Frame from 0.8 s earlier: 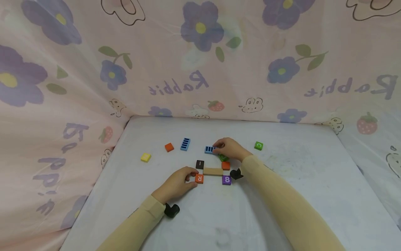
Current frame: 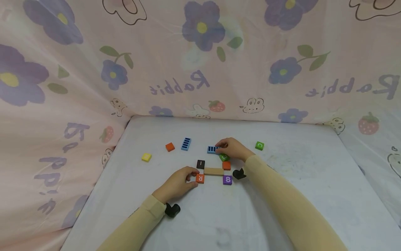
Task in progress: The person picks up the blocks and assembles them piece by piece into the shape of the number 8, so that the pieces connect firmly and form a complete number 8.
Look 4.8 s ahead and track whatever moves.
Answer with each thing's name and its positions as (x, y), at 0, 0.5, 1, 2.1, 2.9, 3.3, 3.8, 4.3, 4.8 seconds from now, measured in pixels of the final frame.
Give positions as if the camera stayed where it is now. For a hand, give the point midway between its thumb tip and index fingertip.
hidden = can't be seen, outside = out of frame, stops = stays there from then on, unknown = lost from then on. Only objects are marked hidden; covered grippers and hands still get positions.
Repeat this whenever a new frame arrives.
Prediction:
right hand: (217, 150) (217, 149) (223, 149) (260, 143) (263, 146) stops

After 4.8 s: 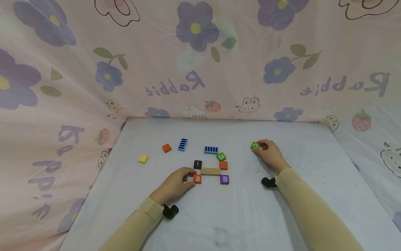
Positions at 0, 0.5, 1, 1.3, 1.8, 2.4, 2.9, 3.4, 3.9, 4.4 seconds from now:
green letter C block: (255, 145) (252, 146) (226, 144) (204, 151) (200, 154) stops
right hand: (258, 146) (253, 147) (227, 147) (207, 151) (202, 155) (201, 156) (210, 142) (239, 155) (238, 160) (237, 163)

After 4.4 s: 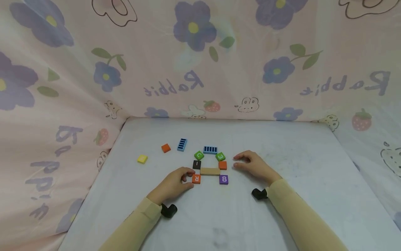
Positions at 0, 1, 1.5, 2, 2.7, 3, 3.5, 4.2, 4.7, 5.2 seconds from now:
plain orange square block: (165, 148) (165, 148) (165, 148) (167, 148) (167, 149) (173, 161) (194, 194) (196, 192) (199, 190) (200, 189)
left hand: (196, 180) (194, 178) (171, 152) (165, 151) (167, 152) (174, 165) (194, 200) (197, 200) (201, 197) (202, 197)
right hand: (236, 163) (232, 178) (232, 178) (232, 178) (232, 178) (232, 178) (230, 180) stops

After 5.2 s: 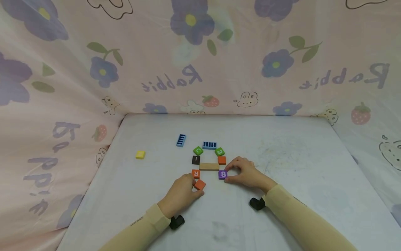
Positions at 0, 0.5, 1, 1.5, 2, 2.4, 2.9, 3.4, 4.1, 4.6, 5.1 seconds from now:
blue striped rectangular block: (181, 140) (181, 140) (181, 140) (181, 140) (181, 140) (182, 140) (181, 141) (183, 140) (198, 157) (214, 193) (211, 195)
left hand: (201, 192) (201, 192) (201, 192) (190, 167) (180, 145) (181, 147) (181, 147) (181, 146) (193, 162) (208, 195) (208, 197)

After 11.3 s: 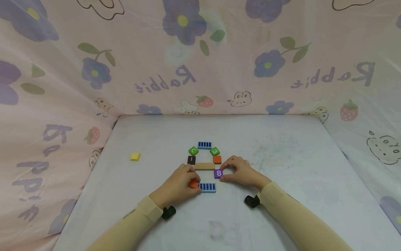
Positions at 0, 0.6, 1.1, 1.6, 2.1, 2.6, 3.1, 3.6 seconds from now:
left hand: (202, 188) (197, 187) (196, 186) (196, 186) (196, 185) (196, 186) (196, 185) (189, 180)

